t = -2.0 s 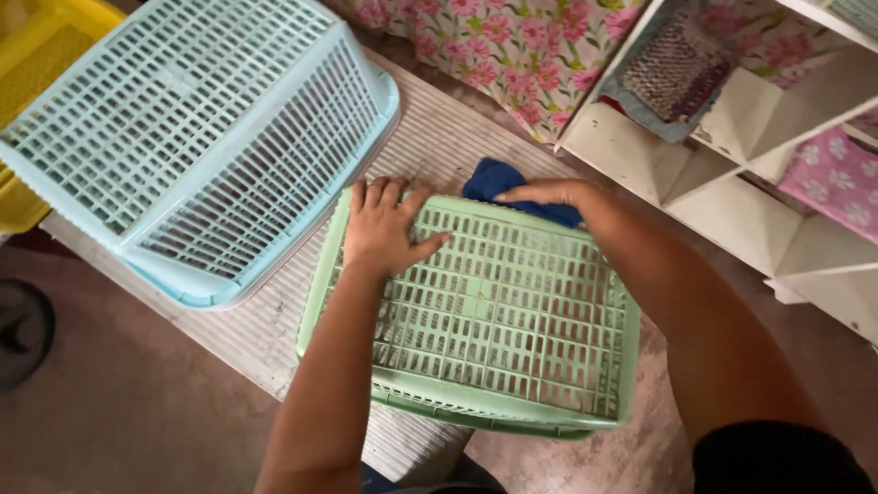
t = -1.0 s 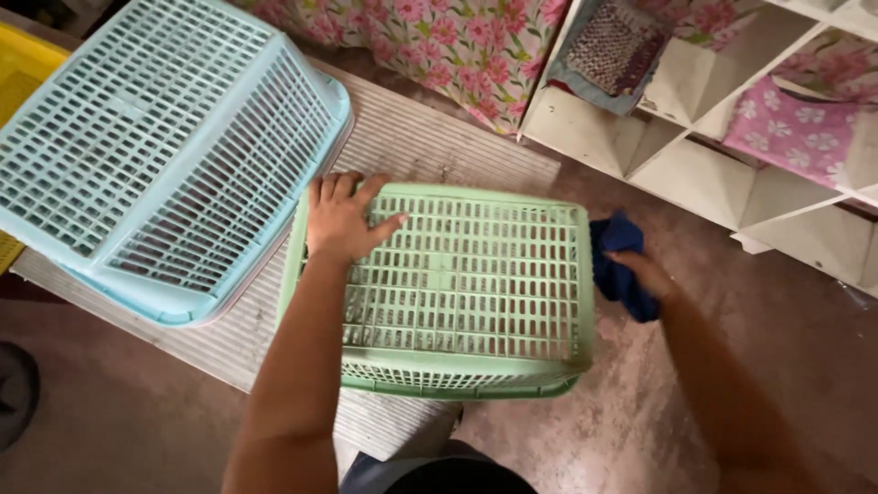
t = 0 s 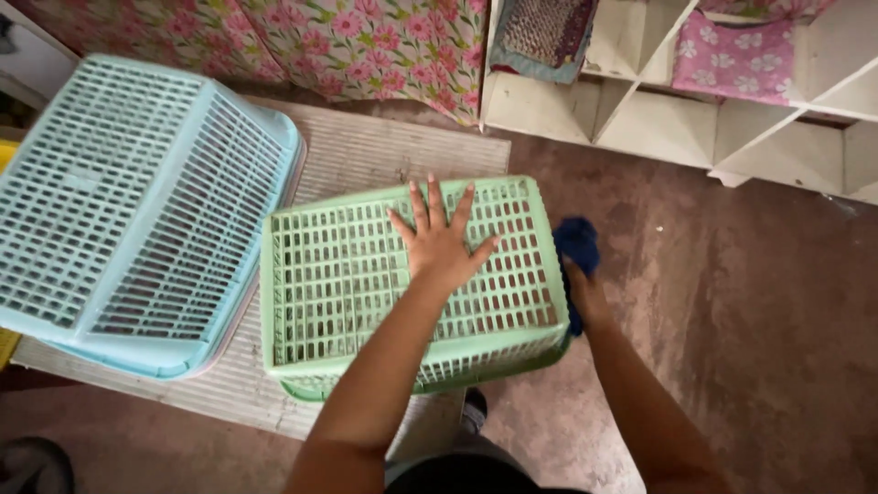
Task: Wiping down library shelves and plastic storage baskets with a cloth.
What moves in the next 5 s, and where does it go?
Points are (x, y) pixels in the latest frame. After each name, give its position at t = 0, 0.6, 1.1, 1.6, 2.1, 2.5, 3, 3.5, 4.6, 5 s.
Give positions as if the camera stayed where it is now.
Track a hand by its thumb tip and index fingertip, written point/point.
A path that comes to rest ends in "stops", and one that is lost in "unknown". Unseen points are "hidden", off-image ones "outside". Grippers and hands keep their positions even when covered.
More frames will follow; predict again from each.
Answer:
light green plastic basket: (414, 285) (413, 281) (421, 284) (377, 313) (346, 332) (340, 327) (390, 309) (357, 306) (417, 282) (431, 273)
dark blue cloth: (576, 255) (561, 240) (581, 341) (459, 319) (350, 324) (513, 294) (322, 277) (493, 207) (595, 313) (615, 316)
left hand: (500, 234)/(468, 186) (499, 235)/(470, 185) (488, 261)/(480, 199) (314, 332)/(294, 282) (245, 343)/(238, 314) (247, 338)/(239, 311) (246, 318)/(231, 290) (223, 315)/(215, 287) (254, 301)/(259, 313) (254, 286)/(268, 296)
right hand: (569, 259)/(570, 257) (557, 254)/(565, 240) (577, 339)/(589, 324) (374, 394)/(390, 391) (269, 440)/(290, 395) (497, 345)/(512, 334) (285, 369)/(259, 338) (493, 258)/(500, 242) (591, 305)/(585, 305) (619, 302)/(611, 296)

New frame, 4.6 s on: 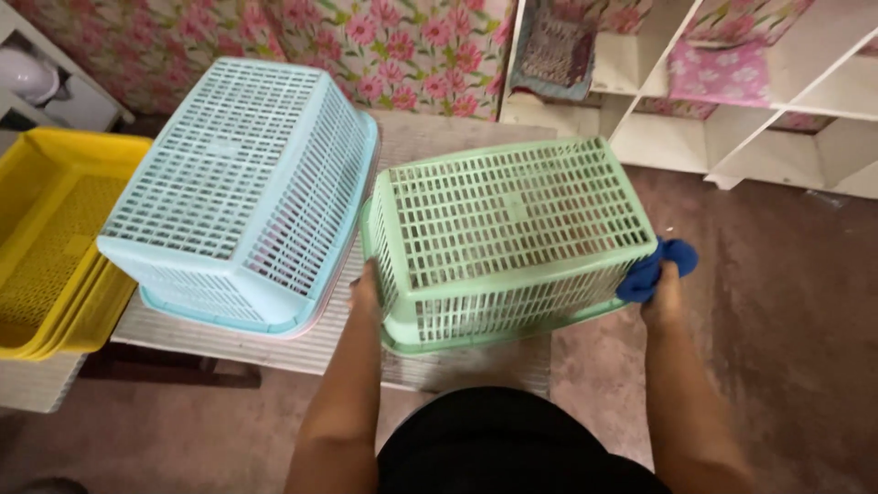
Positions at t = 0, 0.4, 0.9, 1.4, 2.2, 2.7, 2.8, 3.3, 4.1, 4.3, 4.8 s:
light green plastic basket: (508, 242) (527, 226) (519, 119) (525, 134) (573, 197) (672, 127) (698, 97) outside outside outside outside
dark blue cloth: (653, 269) (677, 262) (631, 229) (444, 266) (444, 266) (444, 266) (444, 266) (444, 266) hidden hidden hidden
left hand: (376, 256)/(364, 279) (382, 239)/(377, 260) (387, 206)/(403, 221) (395, 224)/(426, 234) (402, 233)/(412, 231) (524, 185)/(511, 183) (545, 174)/(532, 172) (573, 101)/(556, 107) outside outside outside
right hand: (657, 254)/(647, 259) (688, 239)/(676, 240) (624, 205)/(644, 208) (528, 286)/(510, 286) (655, 269)/(639, 268) (777, 193)/(764, 179) (818, 171)/(812, 141) outside outside outside outside

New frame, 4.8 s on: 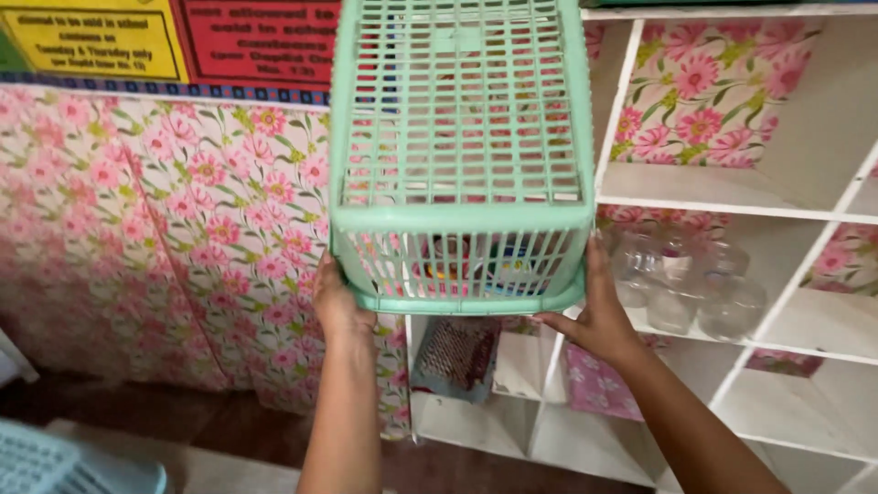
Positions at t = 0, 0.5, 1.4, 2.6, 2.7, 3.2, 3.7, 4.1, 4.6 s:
light green plastic basket: (462, 151) (487, 100) outside outside outside outside outside stops
left hand: (328, 261)/(330, 249) (336, 152)/(343, 139) (359, 23)/(365, 26) (469, 14)/outside (469, 19)/outside (471, 38)/outside (474, 31)/outside (486, 4)/outside (474, 7)/outside
right hand: (533, 322)/(589, 233) (548, 228)/(614, 143) (560, 69)/(608, 13) outside outside (526, 4)/outside (505, 17)/outside (471, 19)/outside (480, 17)/outside

